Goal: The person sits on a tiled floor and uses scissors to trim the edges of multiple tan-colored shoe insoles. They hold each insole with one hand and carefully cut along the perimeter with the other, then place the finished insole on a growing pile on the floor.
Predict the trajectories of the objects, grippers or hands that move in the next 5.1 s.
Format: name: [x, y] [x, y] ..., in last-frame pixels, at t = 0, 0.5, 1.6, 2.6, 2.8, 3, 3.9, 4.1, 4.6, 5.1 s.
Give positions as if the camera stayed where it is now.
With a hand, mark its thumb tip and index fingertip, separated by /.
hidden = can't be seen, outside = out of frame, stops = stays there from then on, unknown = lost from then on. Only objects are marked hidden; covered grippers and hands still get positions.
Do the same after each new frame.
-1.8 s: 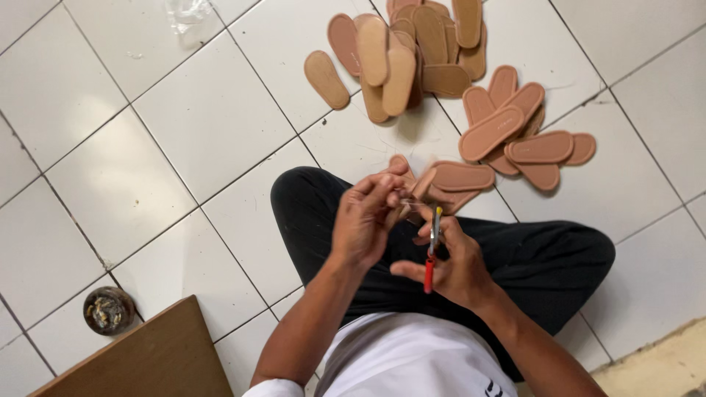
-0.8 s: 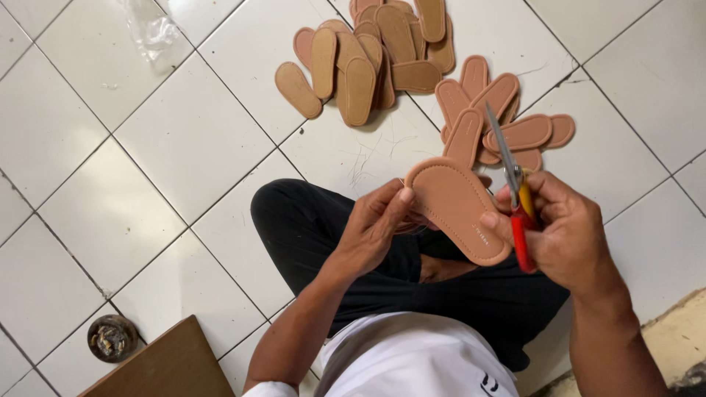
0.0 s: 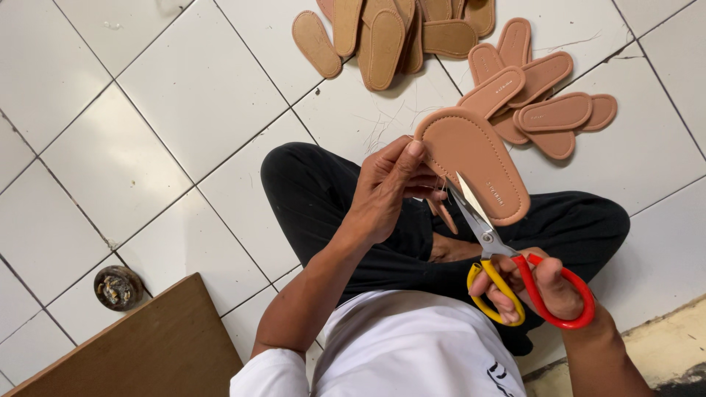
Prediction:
scissors with red and yellow handles: [491, 239] [488, 237] [476, 226] [603, 187] [624, 185] [611, 159] [506, 217] [555, 199] [525, 144] [554, 209]
pink and tan stitched insole: [472, 163] [482, 156] [490, 157] [500, 181] [505, 175] [502, 171] [453, 159] [447, 159] [407, 71] [395, 100]
pink and tan stitched insole: hidden hidden hidden hidden hidden hidden hidden hidden [395, 213] [494, 239]
left hand: [414, 145]/[435, 160] [411, 144]/[436, 158] [421, 155]/[444, 158] [423, 169]/[440, 152] [409, 168]/[405, 123] [461, 194]/[472, 189] [450, 158]/[451, 165] [435, 152]/[436, 166] [379, 143]/[387, 150] [432, 221]/[452, 205]
right hand: [563, 259]/[477, 291] [559, 269]/[472, 285] [546, 249]/[465, 282] [544, 211]/[551, 232] [549, 206]/[562, 231] [564, 207]/[549, 219] [548, 250]/[501, 256] [590, 237]/[522, 232] [476, 152]/[491, 145] [513, 220]/[527, 198]

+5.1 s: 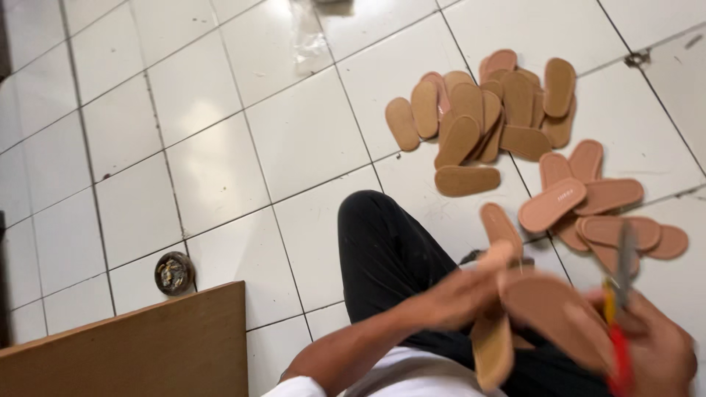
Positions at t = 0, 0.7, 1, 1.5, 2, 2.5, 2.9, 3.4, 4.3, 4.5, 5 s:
scissors with red and yellow handles: [618, 303] [669, 282] [562, 320] [554, 309] [553, 312] [544, 303] [661, 286] [700, 289] [579, 296] [573, 295] [584, 260]
pink and tan stitched insole: [554, 316] [575, 231] [612, 187] [579, 193] [585, 199] [595, 199] outside outside [656, 189] [620, 185] [546, 196]
pink and tan stitched insole: hidden hidden hidden hidden hidden hidden hidden hidden [477, 277] [467, 274] [451, 286]
left hand: [497, 284]/[516, 277] [497, 213]/[511, 229] [499, 196]/[515, 210] [511, 201]/[527, 217] [506, 207]/[525, 215] [509, 211]/[526, 225] [532, 230]/[545, 238] [536, 257]/[545, 259] [511, 226]/[510, 239] [500, 223]/[500, 236] [484, 236]/[485, 246]
right hand: [575, 303]/[591, 287] [611, 303]/[653, 297] [634, 359]/[535, 355] [630, 345]/[534, 357] [622, 357]/[533, 361] [613, 340]/[527, 357] [607, 304]/[620, 305] [621, 298]/[612, 314] [624, 327]/[555, 329] [634, 336]/[549, 335] [546, 292]/[547, 289]

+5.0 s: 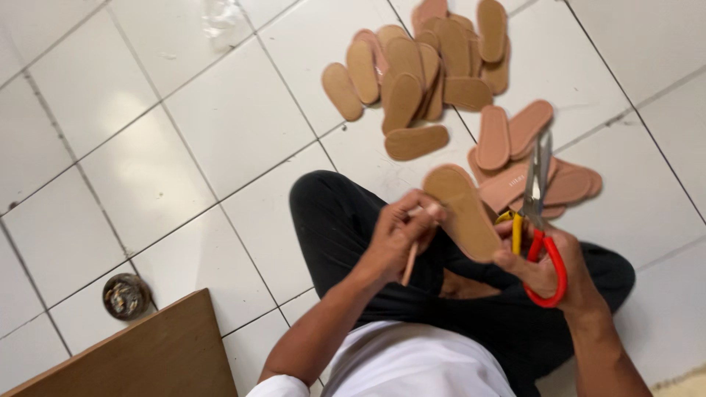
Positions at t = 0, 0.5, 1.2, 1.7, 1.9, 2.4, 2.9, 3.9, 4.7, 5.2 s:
scissors with red and yellow handles: [533, 210] [441, 253] [544, 229] [540, 242] [489, 269] [483, 263] [479, 259] [474, 251] [607, 193] [556, 242]
pink and tan stitched insole: [463, 212] [391, 10] stops
pink and tan stitched insole: [409, 262] [419, 224] [492, 220] [467, 188] [471, 189] [480, 198] [483, 181] [486, 185] [501, 195] [454, 199]
left hand: [434, 205]/[437, 215] [385, 176]/[396, 183] [402, 269]/[426, 241] [411, 181]/[430, 188] [414, 173]/[434, 184] [422, 178]/[443, 191] [421, 179]/[441, 184] [430, 182]/[446, 192] [462, 213]/[471, 203] [465, 200]/[467, 212]
right hand: [501, 249]/[502, 244] [407, 274]/[424, 243] [502, 232]/[517, 225] [538, 264]/[518, 244] [547, 297]/[475, 305] [545, 282]/[471, 310] [538, 293]/[468, 308] [534, 273]/[459, 301] [556, 223]/[542, 245] [566, 270]/[518, 256]

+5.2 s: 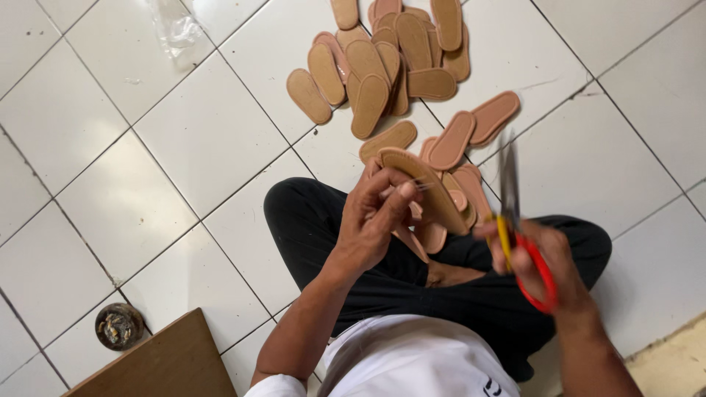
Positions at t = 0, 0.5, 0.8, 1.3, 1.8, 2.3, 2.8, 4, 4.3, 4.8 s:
scissors with red and yellow handles: [511, 221] [466, 234] [483, 217] [430, 185] [458, 185] [487, 185] [473, 258] [459, 251] [458, 249] [564, 170]
pink and tan stitched insole: [426, 190] [412, 187] [403, 201] [404, 40] [420, 48] stops
pink and tan stitched insole: [411, 243] [392, 248] [373, 256] [363, 244] [543, 233] [459, 215] [443, 178] [458, 181] [457, 179] [470, 182]
left hand: [410, 190]/[417, 202] [392, 182]/[399, 197] [381, 194]/[387, 205] [341, 184]/[350, 185] [458, 292]/[468, 284] [398, 198]/[431, 202] [380, 167]/[406, 169] [392, 180]/[416, 187] [392, 177]/[415, 184] [434, 208]/[438, 206]
right hand: [519, 247]/[480, 238] [505, 257]/[466, 270] [480, 243]/[466, 246] [408, 211]/[416, 184] [460, 207]/[489, 195] [471, 208]/[494, 196] [530, 276]/[461, 301] [516, 263]/[459, 306] [509, 266]/[461, 298] [524, 204]/[520, 222]

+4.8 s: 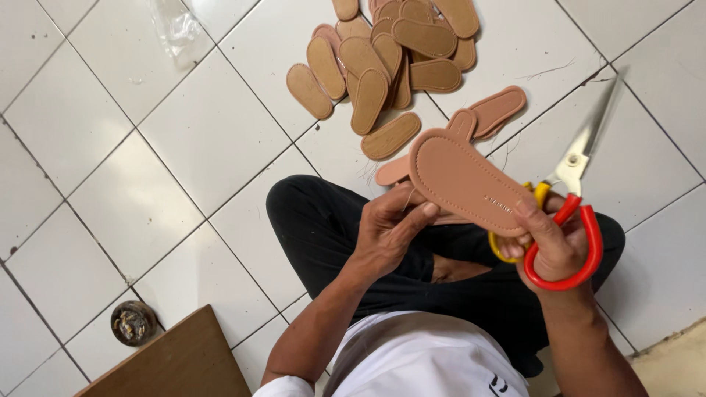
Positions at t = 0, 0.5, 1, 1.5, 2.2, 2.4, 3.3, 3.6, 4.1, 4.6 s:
scissors with red and yellow handles: [570, 169] [516, 177] [470, 237] [507, 205] [496, 191] [488, 186] [479, 210] [431, 168] [508, 183] [471, 261]
pink and tan stitched insole: [472, 182] [458, 201] [427, 200] [423, 197] [431, 238] [441, 253] [435, 211] [370, 70] stops
pink and tan stitched insole: hidden hidden [387, 262] [371, 262] [355, 294] [357, 291] [379, 264] [376, 245] [460, 207] [444, 189]
left hand: [435, 209]/[440, 206] [418, 215]/[427, 209] [398, 204]/[406, 211] [384, 195]/[394, 206] [409, 228]/[404, 234] [419, 226]/[412, 240] [391, 196]/[396, 208] [342, 181]/[351, 189] [410, 187]/[431, 201] [389, 173]/[412, 177]
right hand: [528, 205]/[524, 223] [515, 198]/[492, 220] [510, 253]/[475, 273] [557, 223]/[484, 256] [469, 238]/[472, 211] [457, 203]/[468, 198] [459, 239]/[462, 227] [409, 208]/[429, 174] [488, 205]/[502, 192] [530, 281]/[463, 309]

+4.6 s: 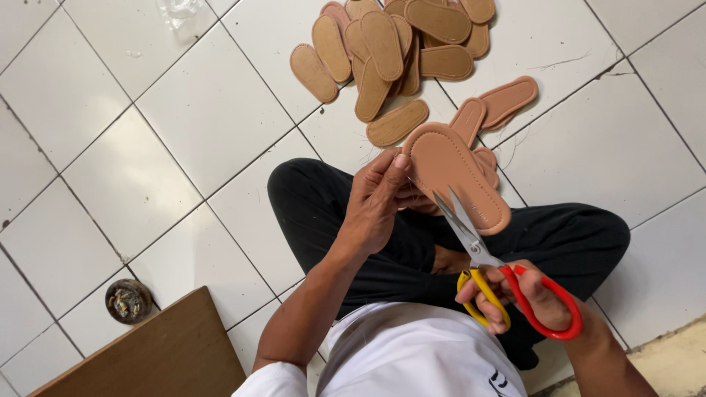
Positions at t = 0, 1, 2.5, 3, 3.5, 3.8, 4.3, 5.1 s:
scissors with red and yellow handles: [479, 253] [475, 250] [607, 192] [534, 177] [500, 237] [538, 208] [473, 154] [466, 123]
pink and tan stitched insole: [457, 176] [464, 166] [507, 174] [498, 196] [449, 176] [437, 174] [412, 179] [382, 82]
pink and tan stitched insole: hidden hidden hidden hidden [408, 249] [394, 247] [381, 241] [369, 260]
left hand: [401, 158]/[424, 163] [396, 159]/[419, 153] [375, 147]/[383, 117] [462, 218]/[470, 202] [436, 174]/[445, 178] [419, 171]/[427, 182] [369, 163]/[379, 170] [342, 187]/[349, 192]
right hand: [541, 275]/[467, 301] [524, 275]/[467, 300] [541, 206]/[553, 223] [539, 207]/[532, 237] [539, 270]/[489, 269] [528, 243]/[506, 238] [450, 168]/[468, 157] [436, 169]/[457, 142]

